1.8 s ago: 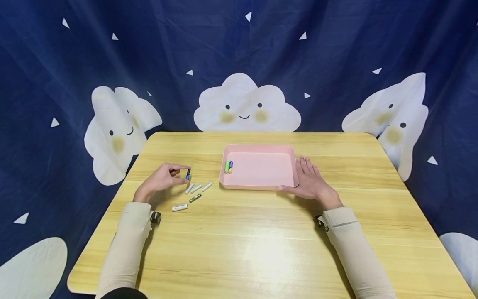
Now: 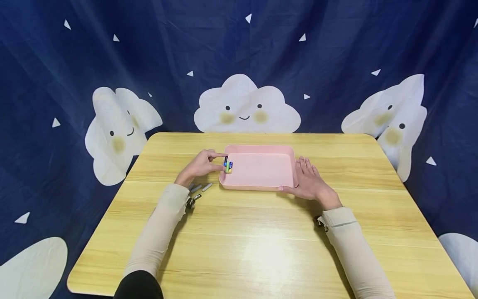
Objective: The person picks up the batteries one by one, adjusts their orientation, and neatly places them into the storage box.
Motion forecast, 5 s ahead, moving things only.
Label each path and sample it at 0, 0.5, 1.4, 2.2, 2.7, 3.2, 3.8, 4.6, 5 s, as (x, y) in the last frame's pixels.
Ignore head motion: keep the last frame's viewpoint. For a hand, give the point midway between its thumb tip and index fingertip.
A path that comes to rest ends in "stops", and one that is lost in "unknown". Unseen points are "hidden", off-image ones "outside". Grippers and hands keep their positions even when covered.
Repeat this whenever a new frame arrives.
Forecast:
black and blue battery: (226, 161) (232, 164) (234, 165) stops
left hand: (225, 162) (231, 164) (234, 166) (233, 169) (233, 169) (232, 167) (211, 161) (190, 179) (187, 187)

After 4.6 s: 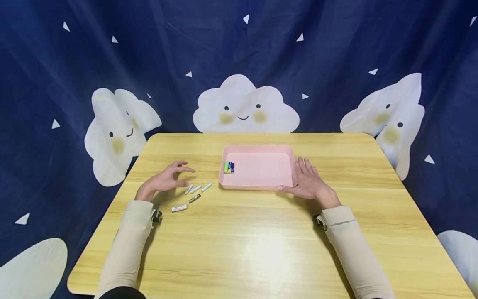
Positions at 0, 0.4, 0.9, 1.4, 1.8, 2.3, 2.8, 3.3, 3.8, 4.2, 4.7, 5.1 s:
white battery: (189, 189) (189, 189) (189, 189) (191, 186) (192, 181) (200, 172) (206, 167) (214, 162) (226, 162) (230, 164) (234, 165) (235, 166)
left hand: (189, 179) (186, 187) (189, 190) (190, 188) (191, 183) (199, 174) (205, 168) (214, 163) (225, 163) (229, 165) (233, 168) (235, 169)

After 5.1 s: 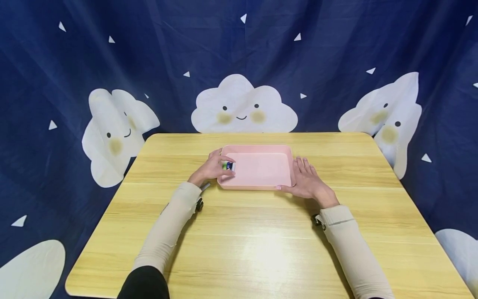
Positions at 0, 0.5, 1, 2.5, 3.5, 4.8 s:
left hand: (233, 169) (233, 169) (233, 169) (198, 168) (192, 190) (199, 186)

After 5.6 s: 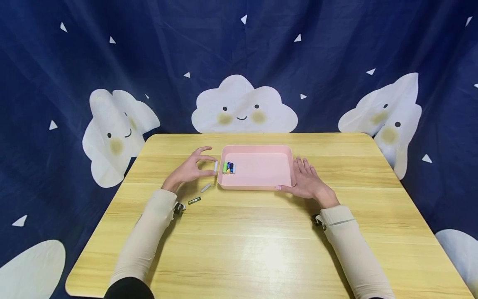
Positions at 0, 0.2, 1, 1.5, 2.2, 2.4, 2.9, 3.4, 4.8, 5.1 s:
white battery: (216, 166) (221, 164) (233, 165) (236, 166) (237, 167) stops
left hand: (215, 168) (219, 166) (232, 166) (233, 168) (235, 170) (235, 169) (235, 170) (229, 164) (203, 189) (205, 190)

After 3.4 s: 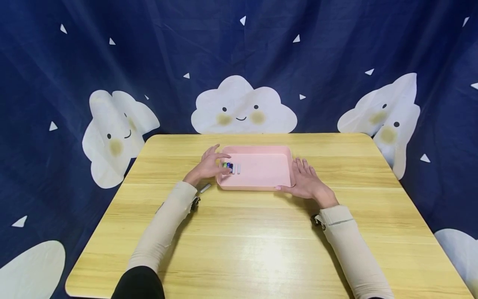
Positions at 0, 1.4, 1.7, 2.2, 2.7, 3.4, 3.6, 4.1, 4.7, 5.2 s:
white battery: (205, 189) (205, 189) (206, 188) (207, 187) (207, 175) (221, 162) (224, 160) (231, 162) (236, 165) (237, 167)
left hand: (229, 164) (203, 189) (204, 190) (206, 189) (206, 177) (219, 164) (223, 162) (230, 163) (234, 167) (234, 169)

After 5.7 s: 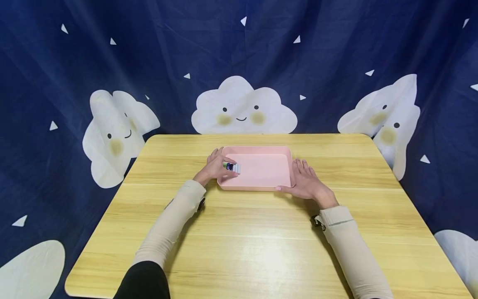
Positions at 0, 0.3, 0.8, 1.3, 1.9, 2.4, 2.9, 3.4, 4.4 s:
dark green battery: (194, 201) (194, 201) (194, 201) (194, 201) (194, 201) (198, 203) (199, 203) (200, 200) (214, 170)
left hand: (235, 170) (235, 168) (216, 159) (201, 175) (191, 195) (197, 201) (199, 205) (199, 204) (214, 171)

